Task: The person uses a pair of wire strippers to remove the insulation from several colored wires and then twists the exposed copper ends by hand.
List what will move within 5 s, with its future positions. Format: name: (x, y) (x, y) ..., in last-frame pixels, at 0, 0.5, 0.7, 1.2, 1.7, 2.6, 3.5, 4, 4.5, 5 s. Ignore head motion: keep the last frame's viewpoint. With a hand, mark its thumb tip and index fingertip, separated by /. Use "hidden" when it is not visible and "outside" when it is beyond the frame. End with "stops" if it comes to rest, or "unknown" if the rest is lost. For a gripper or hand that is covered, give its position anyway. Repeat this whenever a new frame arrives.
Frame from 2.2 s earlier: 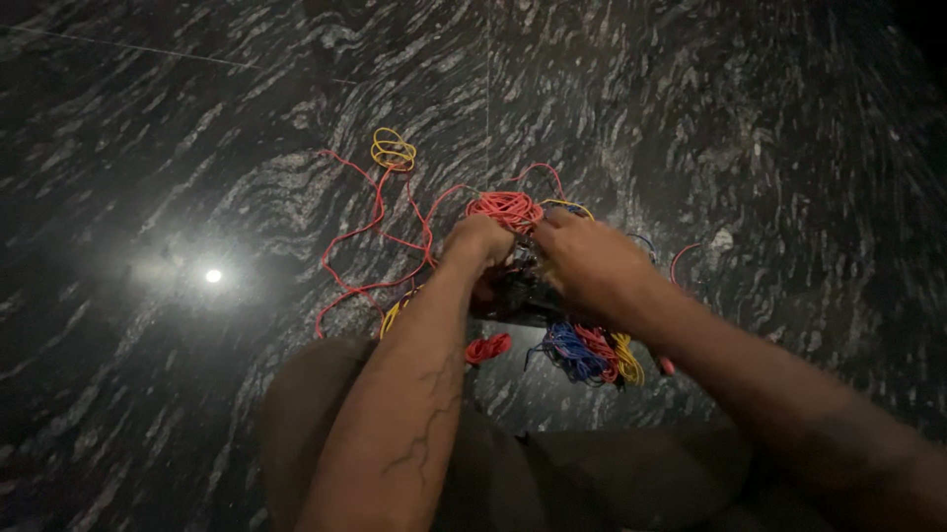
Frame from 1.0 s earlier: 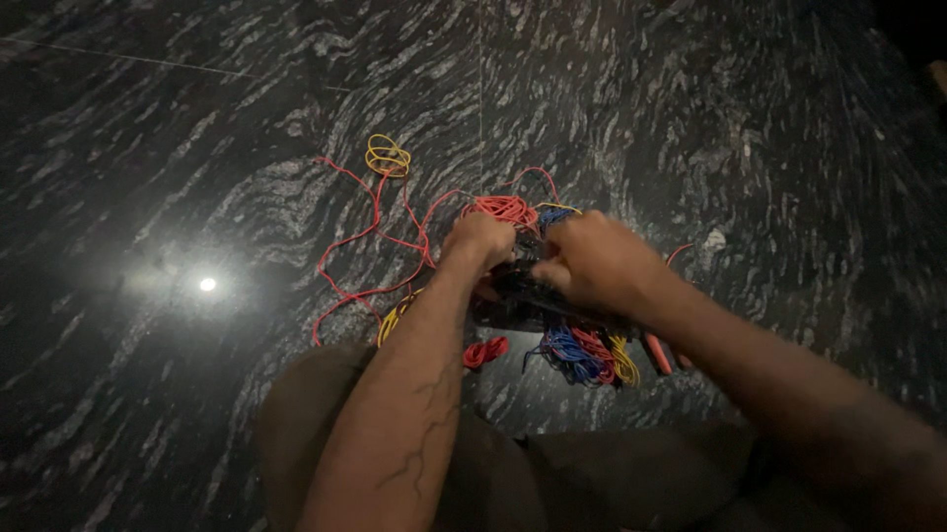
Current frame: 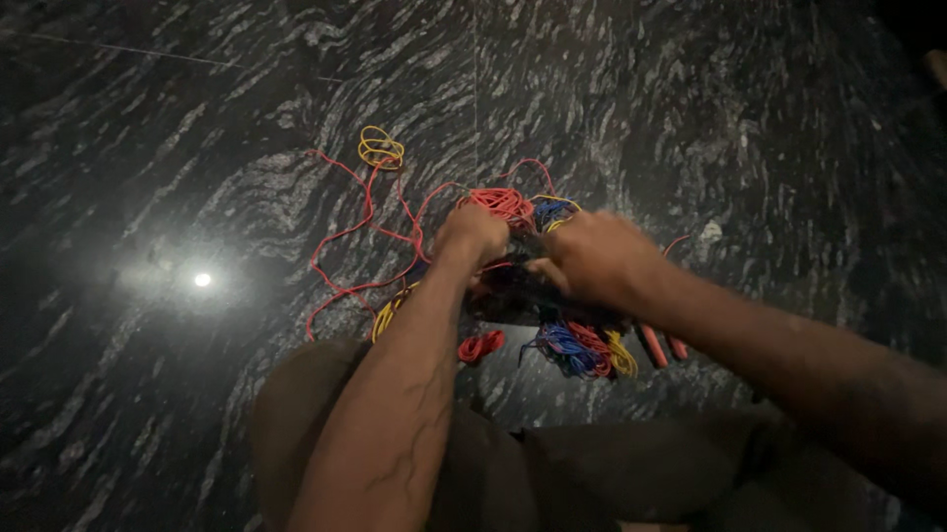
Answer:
yellow tester screwdriver: hidden (527, 270) (528, 267) (533, 262) (561, 231) hidden hidden (571, 314) (606, 314) (606, 314)
long loose red wire: (337, 288) (339, 287) (348, 292) (345, 293) (351, 291) (348, 293) (342, 288) (345, 287) (327, 273) (372, 265)
black switchboard panel: (530, 293) (529, 295) (541, 300) (539, 291) (544, 289) (545, 291) (551, 288) (554, 270) (559, 273) (558, 279)
left hand: (494, 238)/(489, 244) (489, 240)/(484, 247) (496, 238)/(487, 237) (497, 239)/(494, 240) (505, 233)/(493, 228) (499, 231)/(487, 224) (495, 231)/(485, 225) (495, 244)/(470, 234) (448, 268)/(429, 263) (521, 222)/(512, 233)
right hand: (536, 271)/(558, 259) (543, 280)/(565, 276) (540, 271)/(565, 273) (563, 271)/(577, 262) (568, 267)/(575, 255) (557, 261)/(561, 247) (556, 261)/(566, 251) (559, 340)/(562, 318) (571, 312)/(579, 278) (570, 310)/(574, 283)

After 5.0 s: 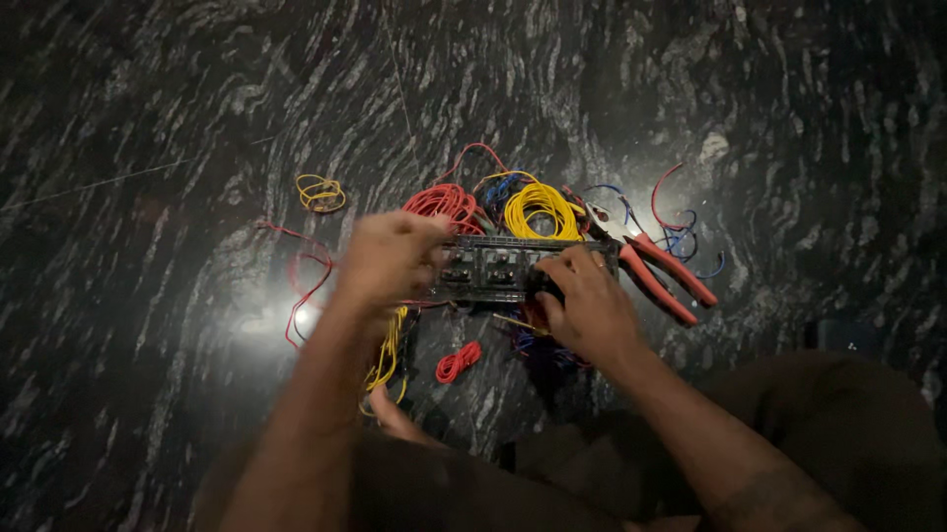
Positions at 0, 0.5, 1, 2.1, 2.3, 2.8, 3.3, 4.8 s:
red-handled pliers: (648, 263) (648, 263) (651, 258) (528, 321) (530, 310) (523, 300) (526, 296) (546, 272)
long loose red wire: (293, 325) (318, 350) (311, 351) (313, 351) (317, 354) (314, 347) (316, 349) (322, 343)
left hand: (445, 230)/(444, 242) (503, 294)/(495, 298) (479, 290)/(473, 299) (463, 256)/(472, 275) (468, 257)/(468, 272) (481, 267)/(480, 273) (482, 267)/(479, 272) (531, 264)/(496, 273)
right hand: (543, 298)/(541, 268) (539, 302)/(542, 269) (590, 265)/(589, 241) (537, 362)/(536, 369) (528, 361)/(525, 353) (522, 352)/(528, 349) (521, 336)/(546, 332) (546, 309)/(557, 303)

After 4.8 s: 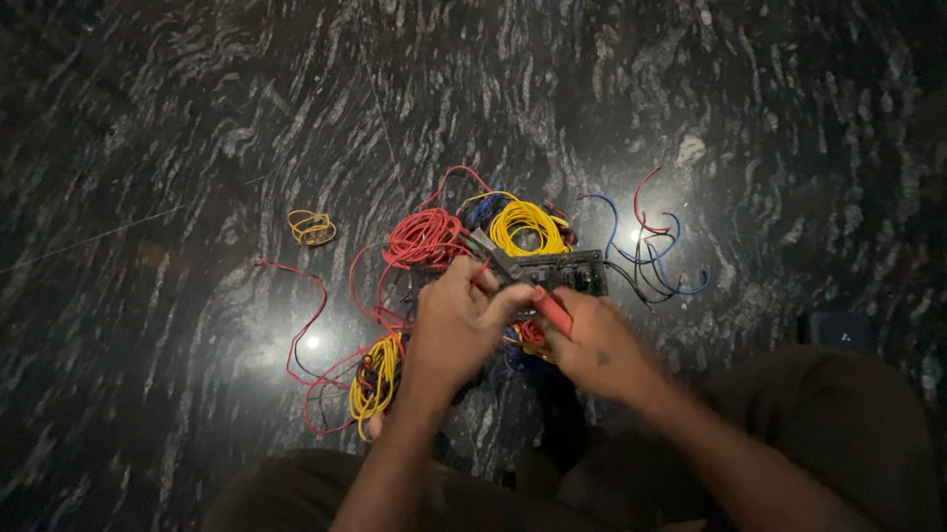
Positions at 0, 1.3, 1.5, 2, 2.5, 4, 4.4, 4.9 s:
red-handled pliers: (530, 291) (532, 302) (534, 296) (547, 287) (562, 316) (528, 310) (519, 309) (521, 314)
left hand: (516, 283)/(483, 294) (483, 251)/(477, 257) (490, 255)/(482, 259) (540, 293)/(488, 305) (456, 276)/(455, 300) (457, 283)/(466, 284) (462, 282)/(468, 284) (467, 284)/(465, 295)
right hand: (539, 324)/(552, 316) (532, 334)/(519, 322) (531, 333)/(531, 327) (549, 325)/(573, 329) (550, 310)/(530, 315) (544, 356)/(532, 338) (532, 354)/(524, 336) (534, 358)/(531, 337)

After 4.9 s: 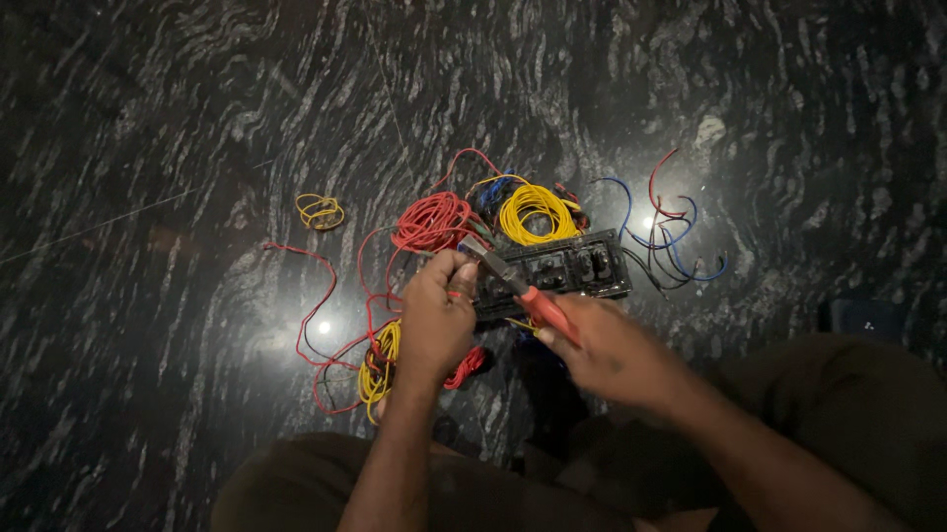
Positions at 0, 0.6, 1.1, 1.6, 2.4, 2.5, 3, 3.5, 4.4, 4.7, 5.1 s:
red-handled pliers: (527, 296) (525, 294) (555, 264) (648, 248) (643, 265) stops
long loose red wire: (323, 361) (320, 369) (321, 365) (323, 366) (290, 361) (299, 360) (324, 359) stops
left hand: (472, 265)/(470, 276) (517, 289)/(470, 295) (446, 252)/(418, 280) (418, 287)/(379, 201) (377, 257)/(397, 261) (394, 253)/(420, 258) (492, 293)/(494, 290) (504, 308)/(514, 299) (507, 304)/(508, 297) (500, 296)/(503, 290) (502, 291)/(499, 288)
right hand: (541, 341)/(537, 319) (543, 331)/(555, 324) (554, 279)/(543, 294) (646, 289)/(690, 259) (414, 247)/(407, 246) (444, 267)/(438, 266) (526, 335)/(515, 321) (522, 307)/(524, 291) (537, 299)/(542, 315) (546, 295)/(531, 279) (517, 308)/(517, 296)

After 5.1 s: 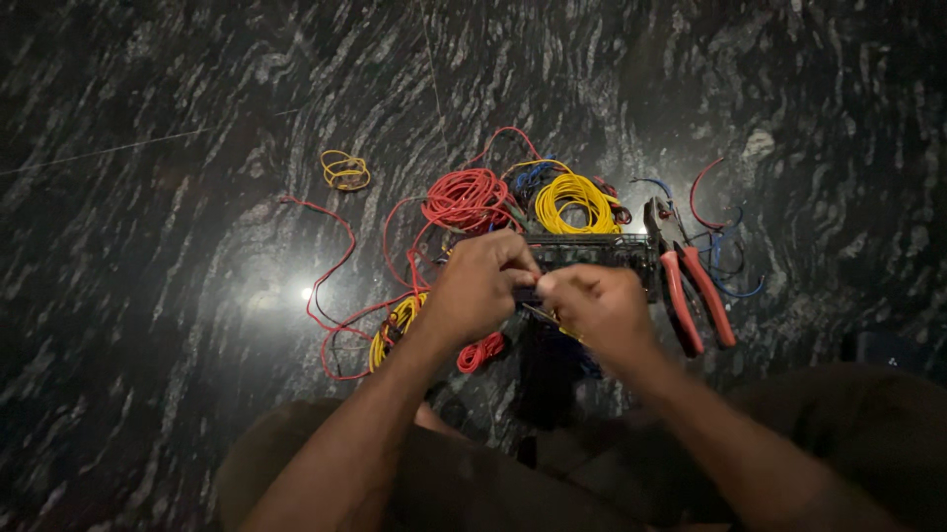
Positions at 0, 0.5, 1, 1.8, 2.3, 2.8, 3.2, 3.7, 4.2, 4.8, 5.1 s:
left hand: (530, 278)/(528, 274) (526, 272)/(525, 270) (525, 269)/(525, 269) (524, 269)/(522, 270) (524, 270)/(523, 269) (531, 275)/(530, 274) (531, 274)/(532, 273) (533, 275)/(531, 274) (532, 274)/(532, 265) (535, 268)/(541, 254) (536, 279)/(538, 269)
right hand: (543, 297)/(544, 285) (551, 294)/(555, 266) (556, 296)/(568, 266) (549, 294)/(549, 263) (556, 306)/(569, 256) (565, 281)/(555, 301) (560, 300)/(560, 268) (553, 286)/(558, 274) (557, 267)/(559, 285) (561, 259)/(561, 275) (556, 270)/(557, 280)

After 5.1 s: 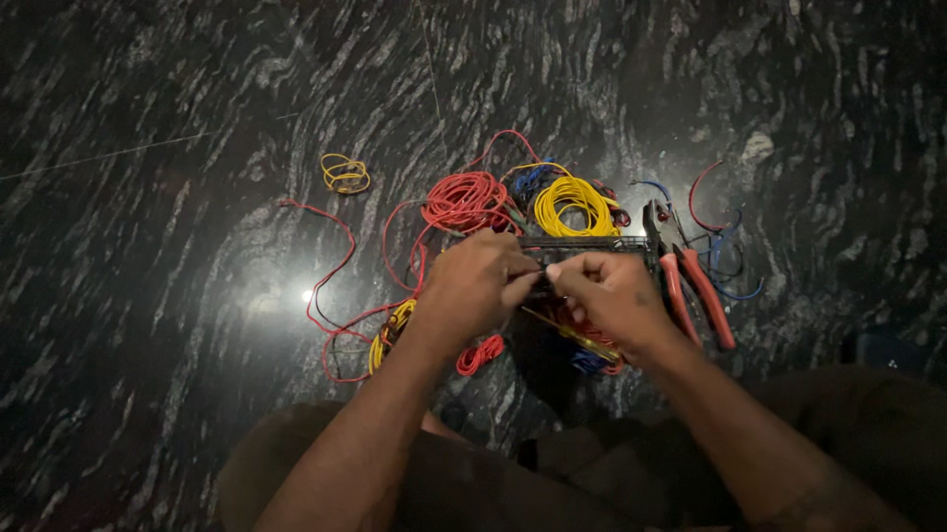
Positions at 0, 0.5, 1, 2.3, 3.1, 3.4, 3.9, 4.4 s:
yellow tester screwdriver: (573, 334) (573, 334) (547, 338) (472, 331) (417, 339) (405, 346) (436, 334) (403, 347)
left hand: (534, 282)/(535, 272) (513, 284)/(508, 281) (508, 283)/(505, 280) (517, 271)/(519, 264) stops
right hand: (553, 273)/(554, 283) (541, 284)/(547, 276) (571, 353)/(582, 331) (556, 298)/(573, 286) (541, 296)/(555, 289) (544, 300)/(544, 286) (550, 296)/(570, 283) (546, 298)/(544, 282)

